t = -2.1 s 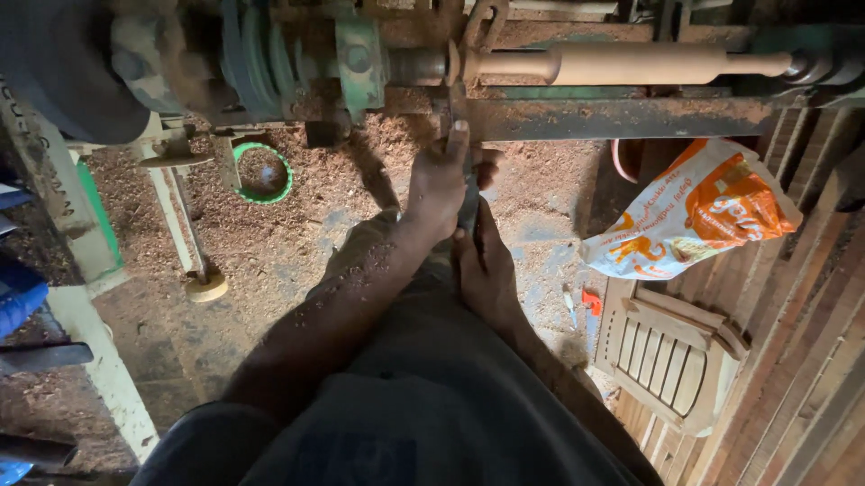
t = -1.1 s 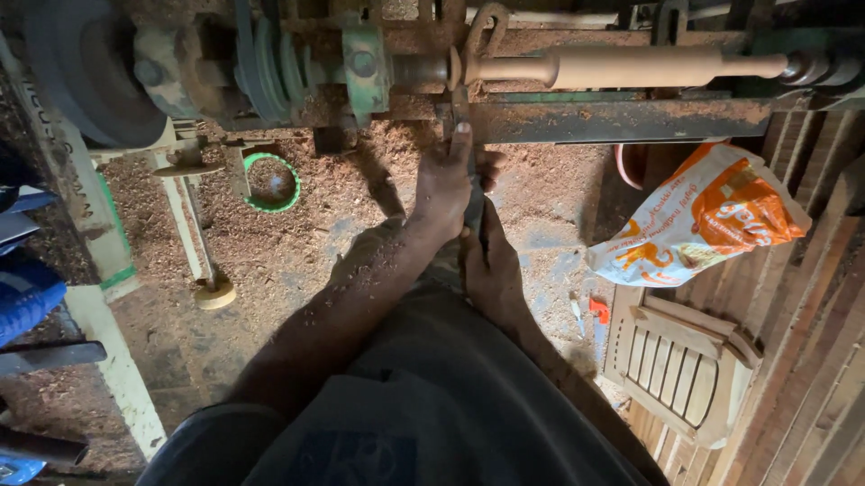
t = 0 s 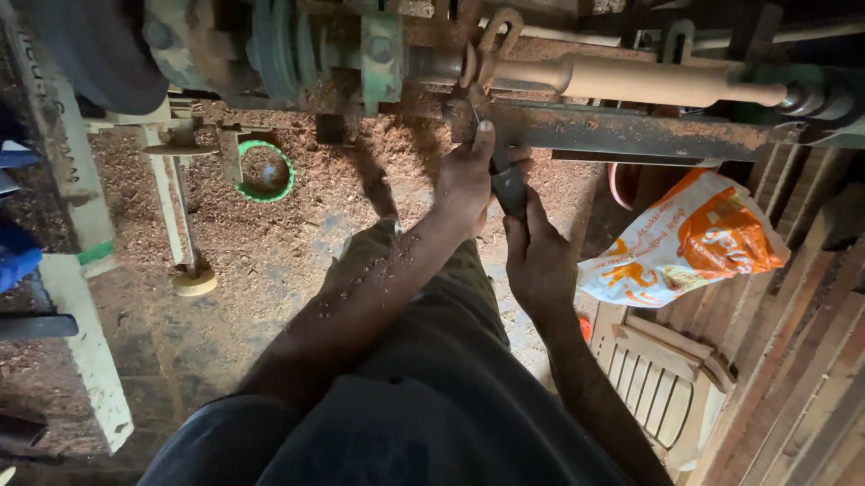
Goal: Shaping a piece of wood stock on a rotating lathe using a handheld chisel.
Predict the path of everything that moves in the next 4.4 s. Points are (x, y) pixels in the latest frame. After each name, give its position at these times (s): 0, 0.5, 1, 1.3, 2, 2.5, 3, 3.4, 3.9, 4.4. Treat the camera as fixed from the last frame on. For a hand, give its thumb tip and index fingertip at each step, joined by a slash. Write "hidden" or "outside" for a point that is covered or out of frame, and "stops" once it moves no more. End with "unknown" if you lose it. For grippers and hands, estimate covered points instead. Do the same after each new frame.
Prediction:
flat steel chisel with black handle: (504, 174) (513, 169) (524, 166) (525, 165) (511, 173) (505, 173) (512, 167) (515, 169) (503, 165) (512, 159)
left hand: (486, 124)/(509, 139) (495, 123)/(520, 138) (500, 123)/(515, 144) (501, 128)/(509, 151) (494, 124)/(504, 150) (490, 126)/(498, 151) (493, 118)/(502, 146) (492, 121)/(499, 145) (475, 119)/(476, 127) (479, 121)/(472, 131)
right hand: (512, 217)/(523, 181) (524, 212)/(535, 180) (533, 208)/(546, 174) (533, 209)/(548, 174) (512, 214)/(531, 184) (507, 217)/(528, 184) (515, 210)/(536, 175) (519, 207)/(535, 171) (515, 203)/(525, 166) (525, 201)/(537, 162)

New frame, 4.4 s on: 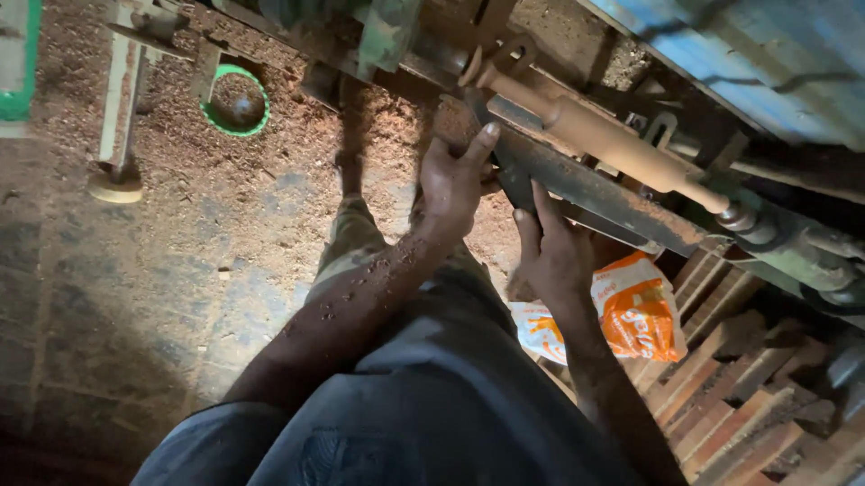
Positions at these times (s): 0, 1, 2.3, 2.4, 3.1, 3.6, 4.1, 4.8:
left hand: (490, 131)/(479, 139) (502, 138)/(493, 136) (512, 127)/(525, 154) (510, 127)/(526, 153) (514, 129)/(529, 155) (512, 131)/(527, 155) (515, 140)/(526, 165) (512, 144)/(521, 171)
right hand: (517, 217)/(534, 182) (515, 225)/(535, 188) (486, 226)/(520, 195) (486, 228)/(521, 193) (493, 232)/(527, 198) (501, 232)/(530, 200) (511, 235)/(536, 201) (515, 233)/(537, 198)

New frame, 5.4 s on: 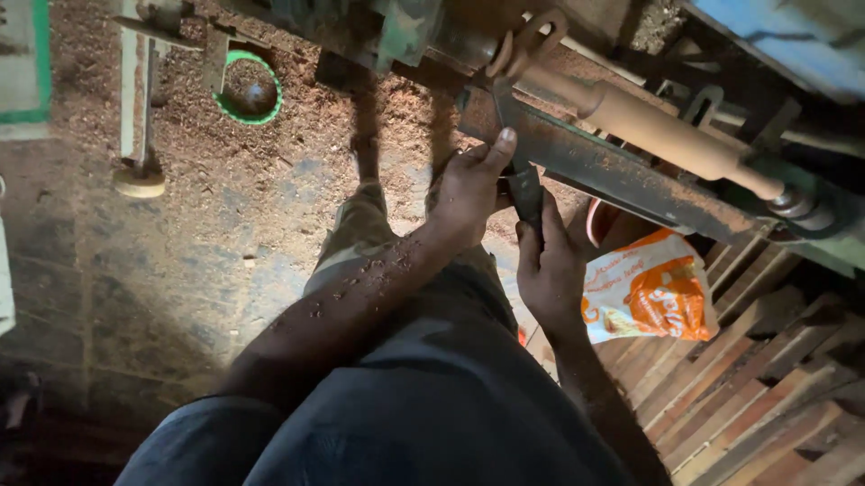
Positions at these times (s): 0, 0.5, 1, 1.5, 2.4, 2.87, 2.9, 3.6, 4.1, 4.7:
flat steel chisel with black handle: (523, 177) (520, 169) (520, 164) (522, 161) (518, 166) (519, 166) (517, 166) (513, 164) (505, 171) (499, 170)
left hand: (506, 134)/(523, 157) (494, 129)/(513, 149) (489, 127)/(510, 156) (496, 123)/(518, 148) (507, 121)/(514, 152) (512, 122)/(513, 156) (513, 123)/(513, 156) (520, 119)/(504, 156) (504, 130)/(521, 151) (500, 122)/(516, 150)
right hand: (524, 224)/(541, 188) (526, 217)/(540, 197) (535, 206)/(549, 196) (529, 208)/(546, 201) (516, 212)/(528, 211) (510, 215)/(520, 216) (508, 215)/(520, 216) (498, 215)/(508, 216) (489, 226)/(487, 214) (484, 218)/(481, 212)

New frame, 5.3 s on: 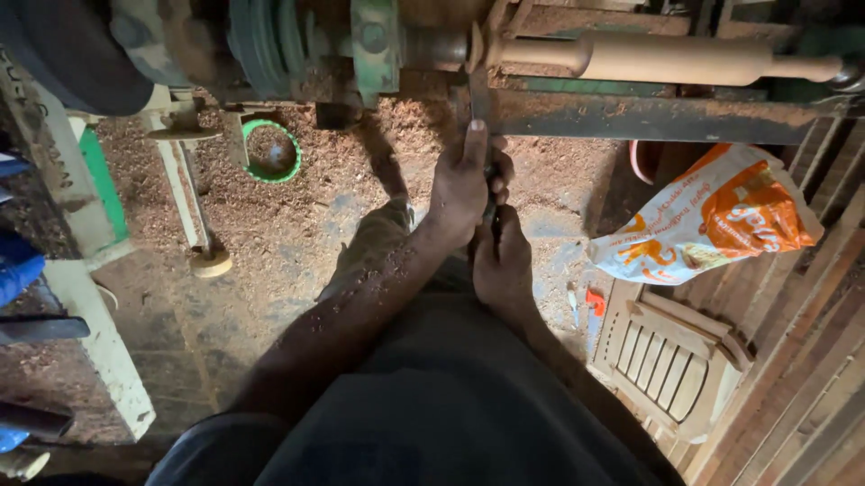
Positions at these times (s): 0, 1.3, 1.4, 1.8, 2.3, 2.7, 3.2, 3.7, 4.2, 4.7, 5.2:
flat steel chisel with black handle: (488, 171) (495, 177) (494, 180) (494, 179) (495, 181) (496, 177) (503, 179) (527, 164) (527, 163) (535, 163) (537, 165)
left hand: (475, 122)/(499, 145) (511, 134)/(523, 160) (513, 133)/(525, 161) (511, 132)/(524, 162) (512, 131)/(524, 159) (506, 129)/(520, 151) (494, 141)/(510, 147) (495, 133)/(508, 154) (494, 132)/(516, 149) (500, 136)/(520, 166) (505, 136)/(527, 163)
right hand: (482, 219)/(486, 214) (470, 219)/(477, 203) (473, 216)/(478, 198) (470, 216)/(480, 192) (480, 217)/(491, 191) (481, 213)/(501, 181) (499, 234)/(512, 219) (543, 193)/(566, 187) (543, 192)/(565, 188) (549, 194)/(570, 181) (545, 198)/(569, 190)

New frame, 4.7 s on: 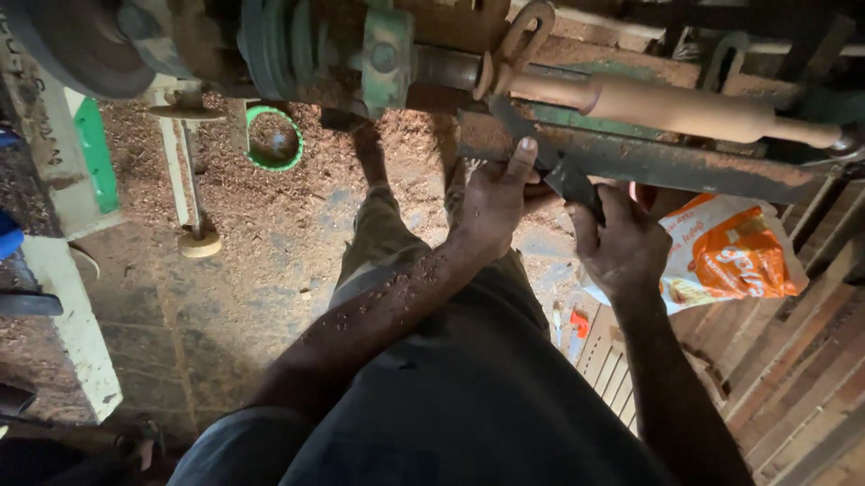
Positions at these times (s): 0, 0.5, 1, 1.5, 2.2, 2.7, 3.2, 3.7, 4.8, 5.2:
flat steel chisel with black handle: (561, 170) (563, 172) (558, 174) (557, 173) (568, 173) (564, 166) (497, 205) (484, 191) (475, 191) (516, 206)
left hand: (526, 142)/(545, 172) (531, 143)/(552, 169) (535, 139)/(546, 156) (535, 137)/(546, 157) (537, 139)/(552, 156) (525, 135)/(544, 155) (499, 173)/(504, 180) (502, 162)/(510, 185) (487, 163)/(488, 180) (505, 184)/(514, 184)
right hand: (575, 201)/(597, 188) (572, 206)/(595, 197) (561, 212)/(583, 205) (561, 213)/(583, 208) (573, 206)/(597, 194) (578, 197)/(600, 172) (483, 247)/(483, 232) (449, 229)/(490, 191) (451, 230)/(462, 197) (517, 247)/(541, 225)

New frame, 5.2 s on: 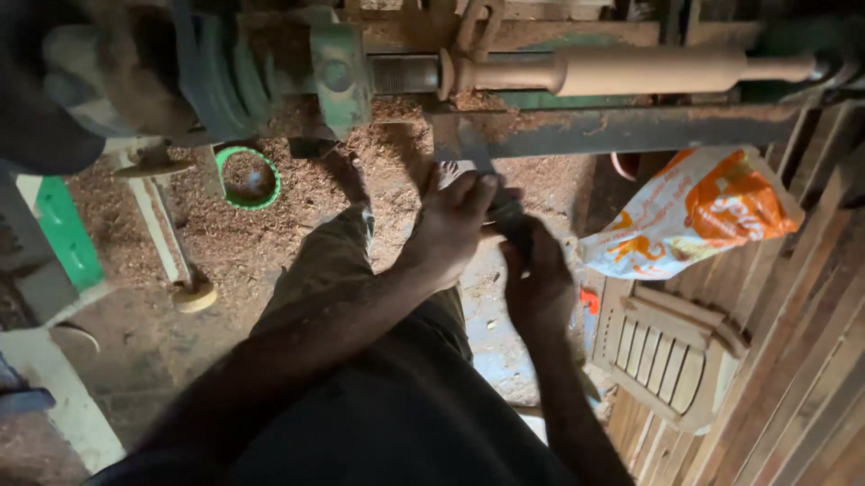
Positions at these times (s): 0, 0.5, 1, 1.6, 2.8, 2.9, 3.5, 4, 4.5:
flat steel chisel with black handle: (500, 200) (533, 187) (536, 192) (536, 189) (531, 193) (532, 193) (507, 239) (113, 308) (118, 288)
left hand: (488, 177)/(497, 179) (497, 159)/(513, 186) (496, 163)/(520, 186) (498, 159)/(523, 188) (506, 159)/(519, 183) (510, 159)/(522, 184) (501, 224)/(523, 219) (124, 287)/(132, 294) (95, 237)/(133, 255)
right hand: (502, 241)/(525, 218) (537, 213)/(561, 192) (545, 217)/(563, 193) (550, 214)/(561, 181) (529, 224)/(552, 212) (530, 225)/(552, 213) (491, 261)/(521, 267) (176, 298)/(168, 267) (138, 222)/(145, 222)

